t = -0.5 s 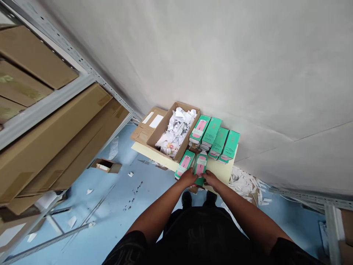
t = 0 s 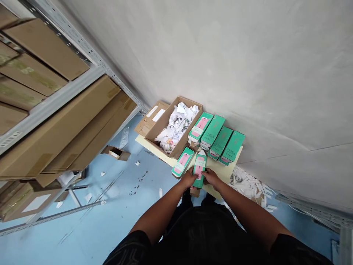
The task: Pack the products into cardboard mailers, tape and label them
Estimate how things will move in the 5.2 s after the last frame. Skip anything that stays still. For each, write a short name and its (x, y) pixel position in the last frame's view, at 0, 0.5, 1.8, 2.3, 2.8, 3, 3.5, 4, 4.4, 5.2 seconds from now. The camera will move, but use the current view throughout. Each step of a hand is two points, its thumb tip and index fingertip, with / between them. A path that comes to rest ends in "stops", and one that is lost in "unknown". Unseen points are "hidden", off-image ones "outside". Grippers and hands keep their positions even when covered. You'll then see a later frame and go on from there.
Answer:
green product box: (199, 170) (197, 176) outside outside outside outside outside outside outside outside
left hand: (198, 176)/(197, 168) (194, 185)/(195, 174) outside outside outside outside outside outside outside outside
right hand: (200, 172)/(201, 171) (197, 179)/(202, 175) outside outside outside outside outside outside outside outside

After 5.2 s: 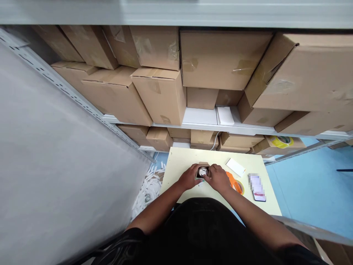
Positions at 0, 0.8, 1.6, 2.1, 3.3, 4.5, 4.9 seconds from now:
green product box: (202, 174) (202, 175) (196, 156) stops
pink tumbler: (203, 172) (201, 173) (203, 160) (205, 159) (190, 172) (233, 180) (230, 183)
left hand: (202, 181)/(204, 166) (201, 179)/(203, 168) (205, 174)/(199, 156) (206, 169)/(205, 160) (182, 179)/(194, 172) (242, 196)/(226, 178) (231, 195)/(226, 179)
right hand: (205, 175)/(206, 172) (200, 177)/(203, 169) (208, 145)/(211, 147) (204, 153)/(204, 147) (194, 160)/(192, 156) (237, 175)/(231, 165) (235, 174)/(225, 166)

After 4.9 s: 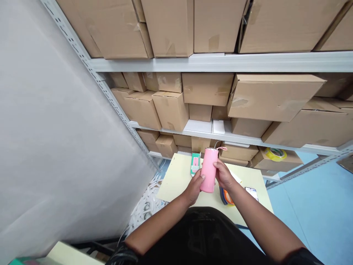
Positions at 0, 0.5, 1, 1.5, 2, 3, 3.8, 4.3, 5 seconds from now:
green product box: (195, 163) (195, 163) (195, 163) (195, 163) (195, 163) (195, 163) (194, 164) (198, 166) (194, 173)
pink tumbler: (209, 170) (191, 167) (191, 166) (192, 170) (190, 171) (206, 174) (225, 173) (214, 163) (197, 162)
left hand: (206, 176)/(208, 169) (187, 174)/(193, 167) (186, 169)/(194, 167) (186, 173)/(199, 174) (194, 186)/(196, 171) (198, 172)/(199, 172) (198, 159)/(192, 154) (192, 171)/(193, 159) (192, 175)/(194, 164)
right hand: (212, 162)/(208, 158) (194, 157)/(192, 156) (194, 156)/(194, 155) (199, 158)/(195, 162) (191, 168)/(193, 160) (205, 165)/(211, 162) (224, 168)/(227, 164) (217, 157)/(222, 153) (195, 161)/(204, 155)

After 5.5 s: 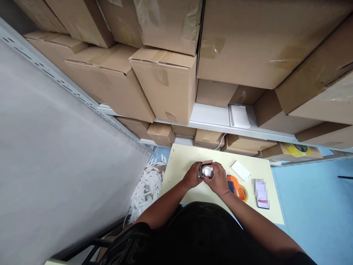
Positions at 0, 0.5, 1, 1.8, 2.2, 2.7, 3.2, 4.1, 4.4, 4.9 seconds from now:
green product box: (205, 172) (205, 171) (204, 169) (203, 171) (203, 172) (203, 173) (202, 172) (184, 153) (181, 149) (182, 150)
left hand: (202, 177)/(204, 163) (202, 177)/(201, 162) (201, 177)/(203, 169) (199, 177)/(200, 173) (200, 177)/(202, 175) (197, 182)/(201, 172) (198, 182)/(198, 169) (183, 163)/(181, 156) (180, 158)/(179, 152) (177, 166)/(174, 158)
right hand: (204, 174)/(209, 166) (212, 175)/(214, 168) (211, 170)/(210, 172) (210, 177)/(208, 174) (209, 179)/(209, 176) (208, 177)/(211, 179) (207, 179)/(209, 176) (185, 166)/(186, 157) (181, 161)/(183, 153) (189, 175)/(191, 171)

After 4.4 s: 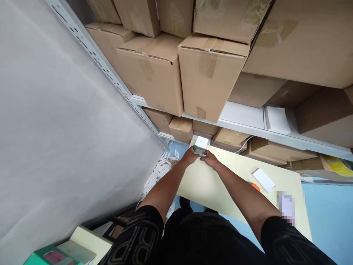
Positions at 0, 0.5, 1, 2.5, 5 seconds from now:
left hand: (199, 156)/(198, 149) (195, 163)/(192, 155) (194, 184)/(193, 179) outside outside
right hand: (199, 159)/(202, 151) (207, 175)/(208, 170) (222, 184)/(222, 181) outside unknown

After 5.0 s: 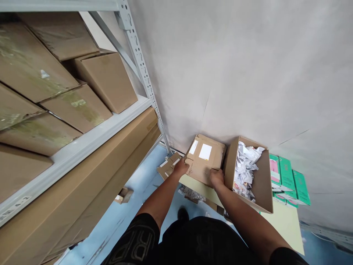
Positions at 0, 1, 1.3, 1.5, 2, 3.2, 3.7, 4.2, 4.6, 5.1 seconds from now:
brown cardboard mailer with white labels: (204, 158) (206, 168) (238, 185) (269, 210) outside hidden hidden hidden hidden hidden
left hand: (189, 166)/(188, 162) (185, 167)/(188, 161) (212, 182)/(213, 172) (244, 204)/(239, 189) outside outside outside unknown

